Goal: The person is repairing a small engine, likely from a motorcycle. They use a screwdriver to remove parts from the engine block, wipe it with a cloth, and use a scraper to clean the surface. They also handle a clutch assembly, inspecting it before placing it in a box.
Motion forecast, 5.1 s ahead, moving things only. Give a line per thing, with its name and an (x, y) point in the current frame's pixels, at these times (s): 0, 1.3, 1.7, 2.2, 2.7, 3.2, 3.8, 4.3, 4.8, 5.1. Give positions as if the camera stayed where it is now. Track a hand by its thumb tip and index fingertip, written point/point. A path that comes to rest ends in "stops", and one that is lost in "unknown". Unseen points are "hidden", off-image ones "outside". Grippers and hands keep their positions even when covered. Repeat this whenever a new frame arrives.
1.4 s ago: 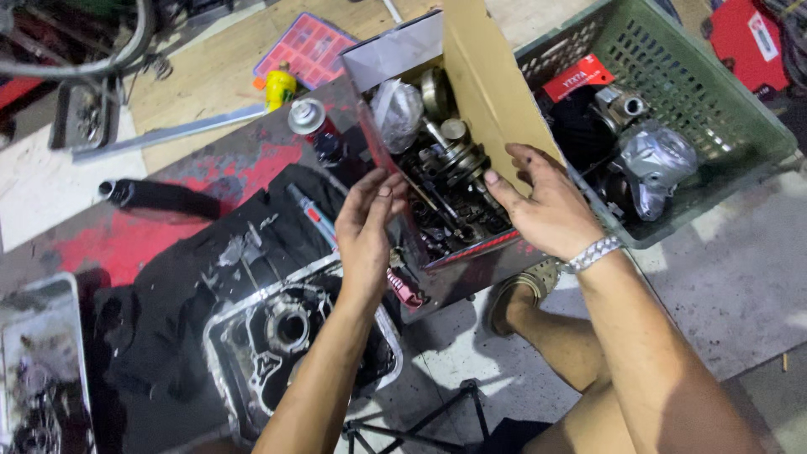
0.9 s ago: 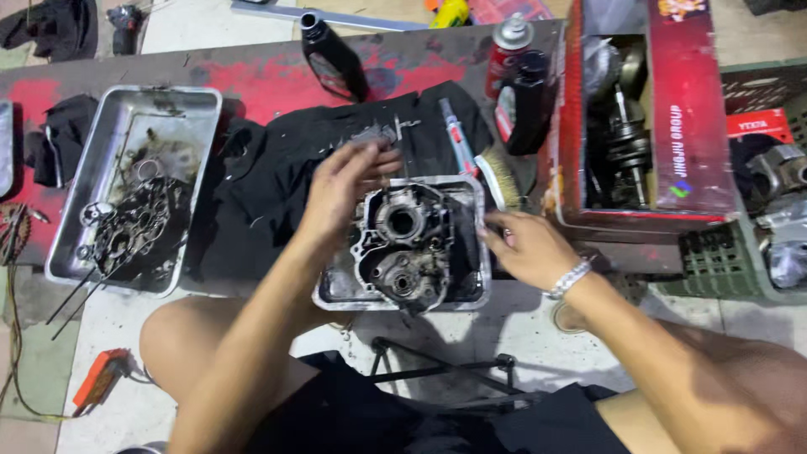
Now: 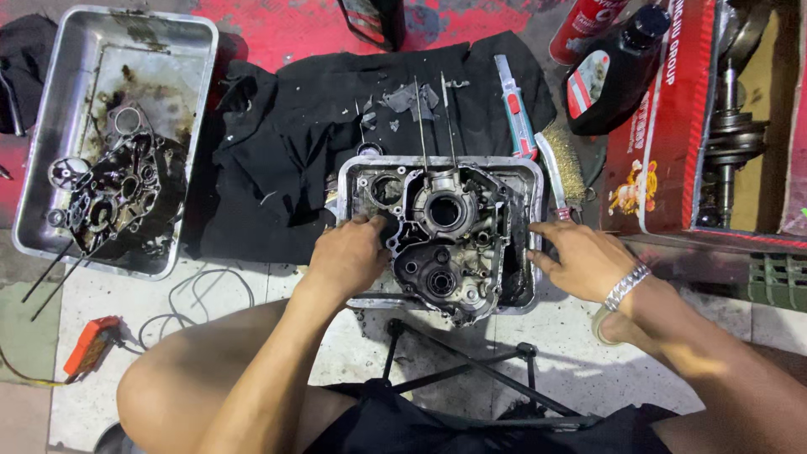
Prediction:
left hand: (386, 254)/(381, 226) (390, 263)/(384, 243) (390, 263)/(385, 243) (390, 262)/(385, 241) (390, 264)/(385, 243) (396, 258)/(383, 239) (419, 205)/(419, 195) (417, 195)/(417, 188) (411, 235)/(394, 228) (419, 251)/(400, 234)
right hand: (533, 257)/(535, 229) (529, 271)/(530, 240) (527, 274)/(528, 243) (526, 275)/(527, 243) (528, 274)/(530, 242) (529, 274)/(529, 244) (525, 274)/(526, 243) (527, 276)/(526, 243) (501, 259)/(517, 236) (503, 260)/(521, 234)

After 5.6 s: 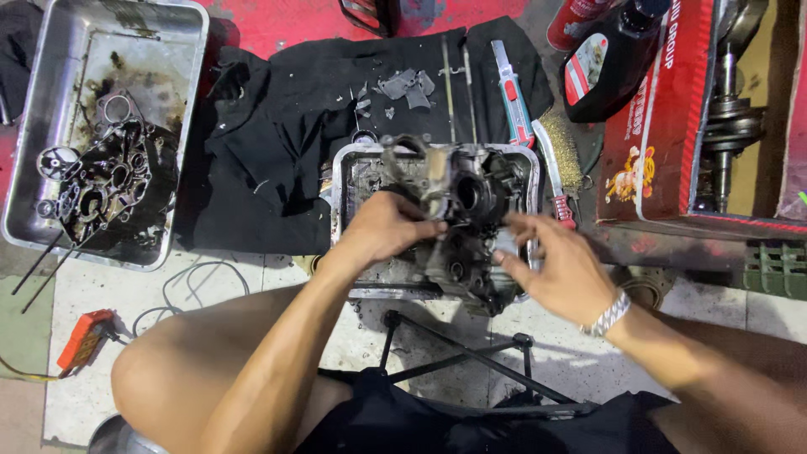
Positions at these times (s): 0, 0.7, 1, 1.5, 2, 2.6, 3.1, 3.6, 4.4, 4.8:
engine crankcase half with long studs: (464, 223) (475, 214) (530, 210) (551, 197) (575, 211) (561, 214) (571, 216) (568, 215) (568, 214) (507, 213)
left hand: (440, 231)/(420, 227) (459, 218)/(450, 216) (510, 220)/(504, 220) (569, 223)/(560, 222) (490, 186)/(484, 183) (470, 198)/(463, 190) (452, 205)/(443, 191) (452, 211)/(441, 199) (444, 212)/(432, 198) (411, 202)/(391, 184)
right hand: (501, 261)/(518, 218) (487, 285)/(508, 242) (505, 292)/(565, 257) (537, 264)/(606, 243) (584, 258)/(649, 244) (555, 266)/(628, 238) (576, 263)/(644, 244) (573, 263)/(633, 244) (576, 254)/(624, 234) (546, 249)/(563, 235)

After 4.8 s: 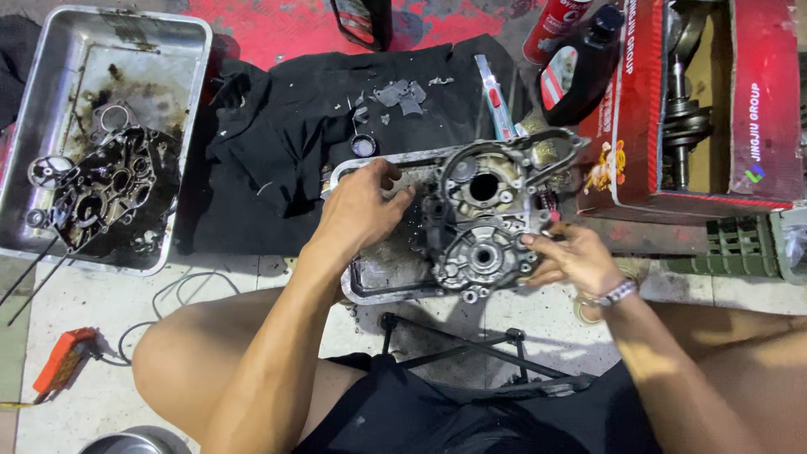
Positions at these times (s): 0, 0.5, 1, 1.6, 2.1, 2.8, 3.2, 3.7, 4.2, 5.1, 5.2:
engine crankcase half with long studs: (492, 214) (450, 214) (465, 213) (462, 209) (468, 206) (462, 215) (452, 218) (455, 217) (460, 215) (431, 207) (433, 208)
black oil bottle with red and white label: (577, 71) (577, 71) (577, 71) (577, 71) (580, 67) (589, 314) (556, 329) (563, 323) (593, 277) (614, 280) (610, 280)
left hand: (413, 192)/(392, 178) (405, 196)/(383, 180) (404, 204)/(382, 185) (412, 205)/(393, 182) (408, 195)/(385, 169) (408, 205)/(385, 181) (406, 206)/(386, 178) (407, 207)/(388, 181) (420, 178)/(388, 183) (381, 224)/(368, 247) (385, 222)/(364, 248)
right hand: (532, 239)/(543, 231) (496, 229)/(508, 207) (512, 214)/(513, 214) (554, 172)/(564, 161) (560, 82)/(622, 56) (564, 323)/(565, 267) (553, 334)/(555, 295) (550, 325)/(566, 296) (570, 294)/(599, 243) (575, 285)/(591, 228) (573, 285)/(585, 230)

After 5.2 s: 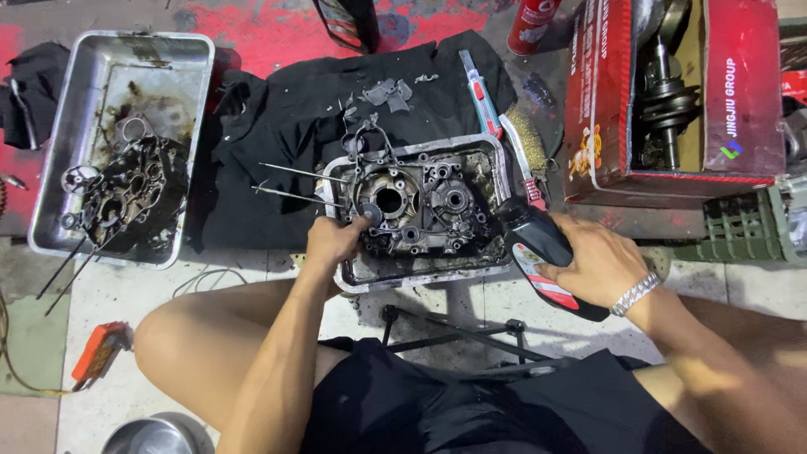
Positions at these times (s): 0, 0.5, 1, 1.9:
engine crankcase half with long studs: (414, 204) (397, 206) stops
black oil bottle with red and white label: (550, 259) (517, 258) (533, 282) (510, 229)
left hand: (368, 219)/(350, 244) (369, 203)/(349, 200) (371, 205)/(351, 199) (379, 209)/(357, 196)
right hand: (541, 271)/(554, 219) (508, 257)/(522, 231) (523, 284)/(542, 257) (528, 251)/(536, 194)

